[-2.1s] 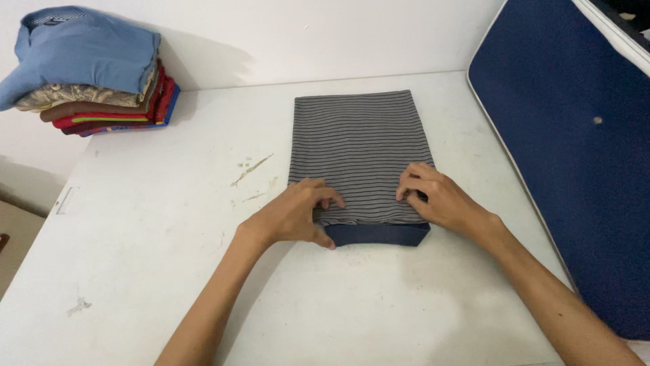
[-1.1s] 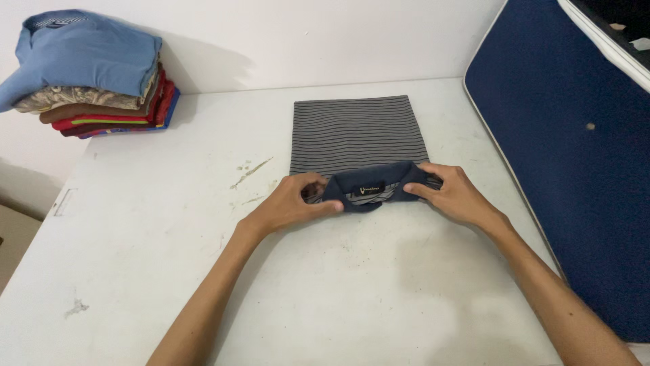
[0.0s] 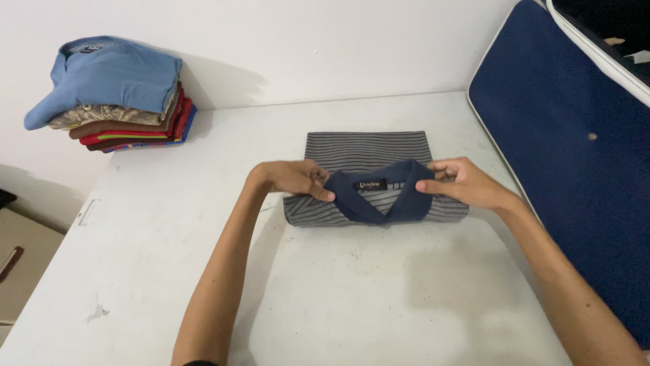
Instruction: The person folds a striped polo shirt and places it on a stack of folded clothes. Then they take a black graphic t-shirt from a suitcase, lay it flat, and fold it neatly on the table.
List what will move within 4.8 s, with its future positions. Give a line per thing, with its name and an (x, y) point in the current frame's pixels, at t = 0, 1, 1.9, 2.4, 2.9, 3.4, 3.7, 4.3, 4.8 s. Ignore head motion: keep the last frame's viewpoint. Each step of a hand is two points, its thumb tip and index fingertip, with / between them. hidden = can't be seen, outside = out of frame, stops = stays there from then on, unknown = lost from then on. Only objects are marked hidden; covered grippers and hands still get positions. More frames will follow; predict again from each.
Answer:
left hand: (335, 201)/(310, 193) (320, 173)/(318, 166) (316, 160)/(312, 157) (313, 151)/(311, 147) (316, 158)/(317, 149) (368, 163)/(373, 156) (370, 166)/(375, 155) (367, 161)/(368, 156) (339, 170)/(343, 167)
right hand: (417, 189)/(423, 186) (417, 156)/(421, 159) (432, 152)/(421, 135) (421, 146)/(416, 128) (428, 161)/(426, 141) (403, 178)/(398, 164) (407, 171)/(404, 170) (402, 178)/(401, 175) (401, 179)/(388, 159)

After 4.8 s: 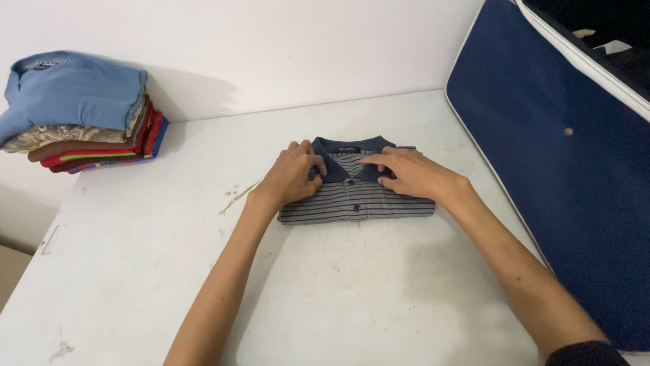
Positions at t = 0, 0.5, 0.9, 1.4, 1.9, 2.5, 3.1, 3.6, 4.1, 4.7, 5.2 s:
left hand: (316, 179)/(320, 175) (326, 174)/(319, 151) (324, 180)/(319, 156) (329, 174)/(324, 159) (344, 179)/(335, 163) (342, 179)/(342, 170) (336, 183)/(322, 154) (320, 172)/(304, 152) (291, 170)/(289, 164) (289, 169)/(277, 164) (287, 164)/(281, 163)
right hand: (381, 184)/(367, 164) (382, 160)/(384, 138) (371, 172)/(384, 139) (365, 173)/(379, 148) (364, 175)/(377, 151) (363, 177)/(377, 151) (362, 176)/(376, 149) (377, 160)/(390, 143) (410, 164)/(409, 154) (418, 164)/(424, 153) (425, 153)/(426, 147)

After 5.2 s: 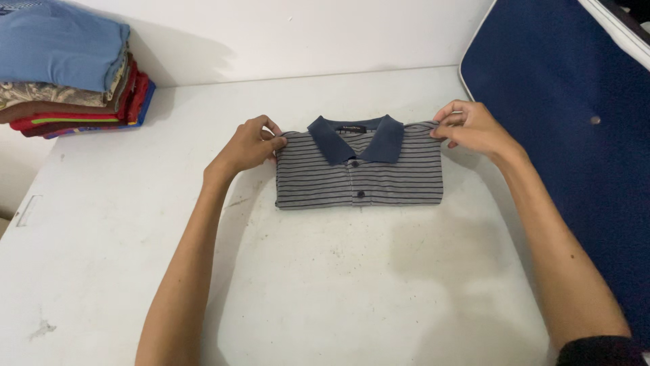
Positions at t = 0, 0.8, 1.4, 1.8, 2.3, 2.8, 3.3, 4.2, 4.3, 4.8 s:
left hand: (284, 139)/(277, 138) (285, 143)/(279, 145) (291, 143)/(281, 143) (283, 143)/(278, 139) (280, 145)/(280, 135) (334, 151)/(314, 120) (336, 158)/(321, 123) (341, 163)/(322, 127) (339, 162)/(320, 126) (288, 148)/(276, 135)
right hand: (434, 133)/(436, 126) (423, 134)/(418, 128) (408, 133)/(388, 114) (410, 139)/(404, 129) (409, 136)/(402, 132) (410, 129)/(407, 127) (370, 147)/(375, 122) (371, 152)/(382, 123) (371, 151)/(383, 122) (423, 143)/(435, 138)

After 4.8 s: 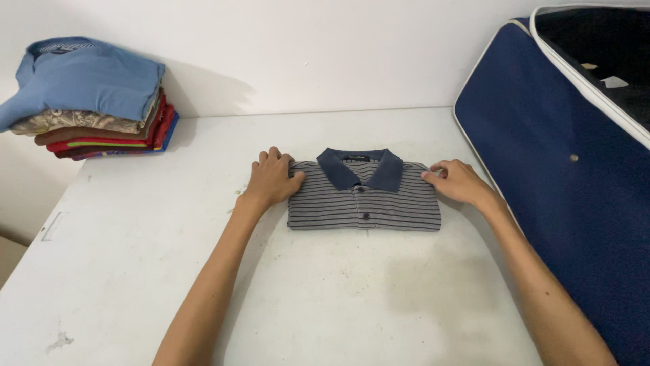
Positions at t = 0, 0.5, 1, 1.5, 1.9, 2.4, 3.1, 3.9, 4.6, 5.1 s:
gray striped polo shirt with navy collar: (364, 193) (364, 193) (368, 191) (373, 178) (368, 182) (366, 189) (338, 183) (262, 152) (220, 103) (153, 67)
left hand: (300, 176)/(288, 164) (309, 187)/(289, 188) (307, 178)/(299, 164) (311, 150)/(316, 161) (297, 144)/(307, 157) (310, 167)/(292, 144) (289, 178)/(296, 166) (211, 151)/(217, 135) (154, 105)/(156, 75) (75, 71)/(100, 63)
right hand: (422, 176)/(433, 172) (410, 169)/(428, 164) (425, 152)/(417, 160) (434, 147)/(424, 150) (430, 148)/(434, 148) (415, 168)/(433, 140) (377, 178)/(380, 162) (299, 156)/(304, 128) (275, 106)/(276, 86) (227, 80)/(231, 58)

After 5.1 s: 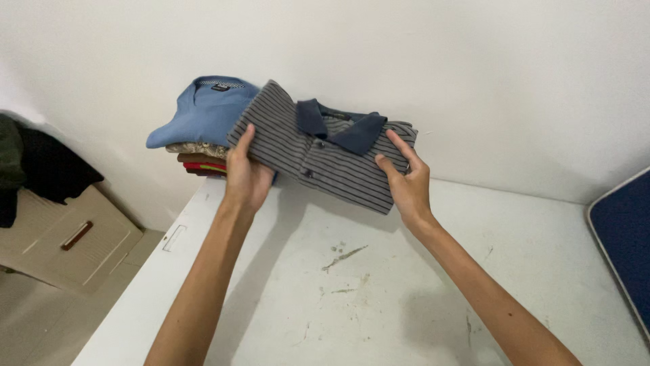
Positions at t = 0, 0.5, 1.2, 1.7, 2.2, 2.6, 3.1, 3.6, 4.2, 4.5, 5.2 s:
gray striped polo shirt with navy collar: (323, 147) (231, 102) (231, 124) (241, 120) stops
left hand: (250, 128)/(269, 119) (155, 92)/(175, 87) (167, 105)/(168, 117) (190, 112)/(172, 99) (230, 118)/(212, 92) (229, 122)/(215, 109) (224, 124)/(207, 110) (309, 205)/(307, 204) (388, 226)/(388, 214) (431, 238)/(433, 227) (448, 257)/(444, 236)
right hand: (378, 159)/(385, 134) (287, 102)/(292, 78) (284, 126)/(281, 112) (279, 124)/(283, 105) (251, 125)/(255, 102) (250, 138)/(250, 114) (249, 139)/(255, 117) (352, 197)/(353, 183) (461, 229)/(454, 217) (510, 241)/(506, 233) (569, 285)/(567, 260)

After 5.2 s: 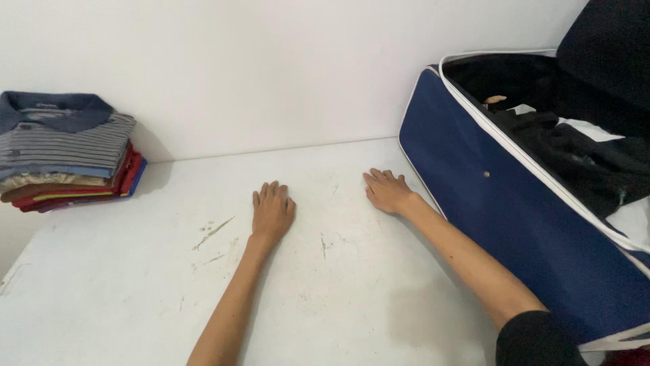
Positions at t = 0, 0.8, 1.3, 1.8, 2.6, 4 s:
black graphic t-shirt: (569, 153) (569, 153) (569, 164) (550, 176) (547, 152) (552, 105)
left hand: (289, 201)/(283, 187) (402, 195)/(407, 199) (573, 92)/(568, 96) (532, 176)/(511, 139) (534, 114)/(521, 102) (555, 69)/(531, 66)
right hand: (369, 190)/(367, 175) (423, 153)/(437, 157) (566, 150)/(568, 142) (541, 154)/(543, 149) (564, 148)/(551, 137) (555, 93)/(587, 65)

